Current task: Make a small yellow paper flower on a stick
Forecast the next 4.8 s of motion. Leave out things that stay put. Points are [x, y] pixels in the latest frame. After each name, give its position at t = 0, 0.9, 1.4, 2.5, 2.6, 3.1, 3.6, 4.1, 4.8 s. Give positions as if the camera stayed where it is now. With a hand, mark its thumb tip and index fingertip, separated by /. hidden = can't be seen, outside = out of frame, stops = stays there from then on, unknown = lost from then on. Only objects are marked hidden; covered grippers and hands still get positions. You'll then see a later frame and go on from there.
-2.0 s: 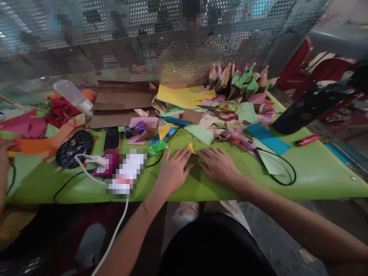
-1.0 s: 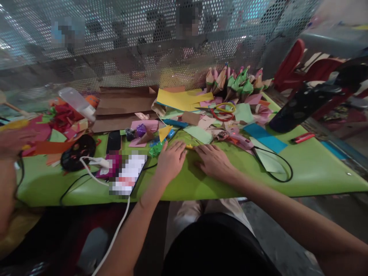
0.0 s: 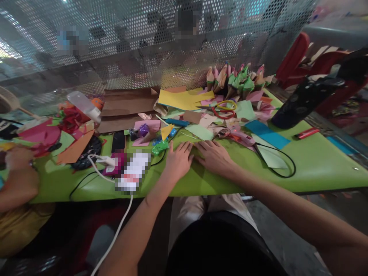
yellow paper petal: hidden hidden hidden [194, 143] [193, 145] [187, 152] stops
yellow paper petal: [166, 132] [166, 132] [166, 132] [166, 132] [166, 132] [166, 132] [166, 132] [166, 133] [170, 152]
thin wooden stick: hidden hidden hidden [200, 148] [200, 148] [198, 144] [196, 147] [196, 148] [192, 146]
left hand: [192, 154]/[194, 145] [193, 152]/[194, 143] [195, 153]/[194, 144] [185, 152]/[191, 142] [184, 153]/[190, 146] [167, 144]/[172, 141] [164, 137]/[158, 129] [163, 138]/[162, 135] [165, 154]/[161, 142]
right hand: [195, 157]/[195, 146] [198, 155]/[196, 145] [198, 155]/[196, 146] [208, 151]/[205, 150] [209, 151]/[205, 150] [210, 148]/[205, 147] [211, 152]/[206, 152] [207, 152]/[202, 149] [188, 166]/[189, 161]

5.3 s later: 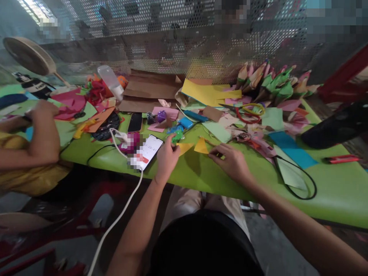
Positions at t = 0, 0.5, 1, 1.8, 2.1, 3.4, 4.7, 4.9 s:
yellow paper petal: [184, 149] [187, 151] [192, 154] [195, 156] [195, 156] [195, 152] [196, 156] [196, 156]
thin wooden stick: [212, 146] [213, 147] [215, 147] [216, 145] [219, 142] [200, 161] [197, 164] [197, 164]
left hand: [177, 147]/[176, 136] [181, 150]/[180, 141] [186, 155]/[188, 151] [186, 162]/[191, 161] [187, 162]/[191, 161] [190, 161]/[193, 160] [190, 165]/[194, 164] [189, 164]/[194, 164]
right hand: [211, 154]/[210, 157] [213, 155]/[211, 157] [214, 156]/[213, 158] [225, 149]/[220, 146] [227, 148]/[221, 143] [208, 162]/[201, 162] [203, 155]/[202, 157] [202, 155]/[203, 159]

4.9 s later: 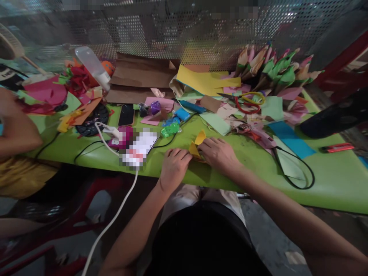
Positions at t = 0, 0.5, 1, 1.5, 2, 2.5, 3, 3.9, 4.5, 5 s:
yellow paper petal: [200, 138] [200, 139] [200, 139] [202, 138] [201, 138] [204, 147] [202, 140] stops
right hand: [200, 149]/[201, 152] [198, 154]/[199, 156] [207, 146]/[205, 145] [206, 148]/[204, 149] [207, 146]/[208, 148] [211, 146]/[209, 145] [212, 143]/[214, 141] [202, 156]/[203, 160] [211, 158]/[210, 162] [209, 157]/[210, 161]

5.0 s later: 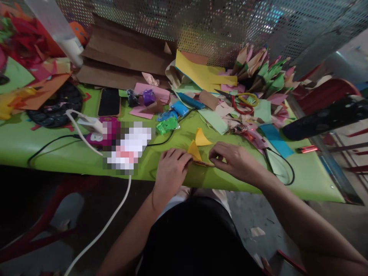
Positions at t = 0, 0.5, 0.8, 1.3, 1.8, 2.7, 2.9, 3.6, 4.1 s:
left hand: [187, 162]/[192, 160] [186, 162]/[191, 161] [189, 163]/[195, 160] [191, 163]/[195, 164] [190, 164]/[196, 162] [195, 179]/[202, 166] [195, 178]/[203, 164] [195, 171]/[201, 157] [195, 171]/[201, 157]
right hand: [211, 157]/[211, 161] [205, 164]/[203, 163] [205, 160]/[204, 163] [206, 158]/[204, 161] [204, 162]/[202, 163] [203, 162]/[202, 168] [203, 162]/[202, 167] [209, 159]/[202, 155] [206, 160]/[200, 157]

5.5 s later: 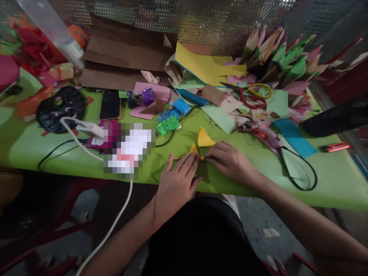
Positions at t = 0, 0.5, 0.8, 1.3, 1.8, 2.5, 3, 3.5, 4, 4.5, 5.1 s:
thin wooden stick: [201, 158] [201, 155] [199, 154] [193, 153] [197, 148] hidden hidden hidden hidden hidden hidden
left hand: [198, 176]/[201, 159] [198, 171]/[199, 154] [198, 169]/[199, 151] [191, 166]/[193, 150] [194, 161]/[197, 147] [196, 160]/[198, 145] [196, 161]/[196, 146] [194, 160]/[196, 145] [193, 161]/[196, 145] [193, 164]/[195, 147] [192, 157]/[194, 141]
right hand: [206, 157]/[205, 161] [208, 154]/[203, 154] [210, 166]/[198, 158] [204, 162]/[199, 151] [204, 156]/[199, 146] [203, 158]/[198, 148] [203, 159]/[198, 149] [203, 158]/[198, 148] [202, 159]/[198, 148] [202, 161]/[197, 149] [203, 154]/[198, 144]

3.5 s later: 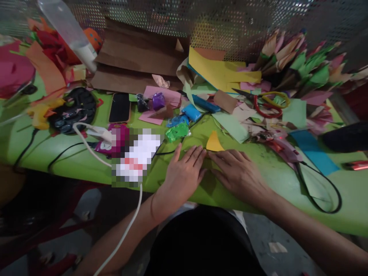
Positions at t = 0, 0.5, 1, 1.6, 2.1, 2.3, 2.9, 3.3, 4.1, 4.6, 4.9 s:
yellow paper petal: [214, 143] [214, 143] [214, 143] [214, 143] [214, 143] [214, 143] [227, 143] [219, 134] [223, 116] [228, 111] [229, 114]
yellow paper petal: hidden hidden [203, 155] [202, 154] [202, 152] [205, 152] [214, 142] [213, 142] [218, 120] stops
thin wooden stick: hidden hidden hidden hidden [203, 159] [204, 156] [207, 153] [198, 149] [184, 119] stops
left hand: [204, 170]/[207, 154] [203, 170]/[207, 153] [202, 174]/[205, 155] [202, 167]/[205, 149] [189, 157]/[201, 143] [193, 159]/[206, 145] [196, 156]/[200, 154] [186, 153]/[189, 153] [220, 130]/[219, 130] [216, 123]/[221, 126] [215, 126]/[220, 129]
right hand: [213, 168]/[209, 157] [212, 169]/[208, 156] [212, 171]/[208, 158] [214, 163]/[209, 153] [212, 164]/[210, 156] [211, 163]/[210, 160] [233, 146]/[231, 146] [222, 140]/[223, 140] [222, 123]/[229, 123] [221, 123]/[229, 122] [218, 126]/[226, 127]

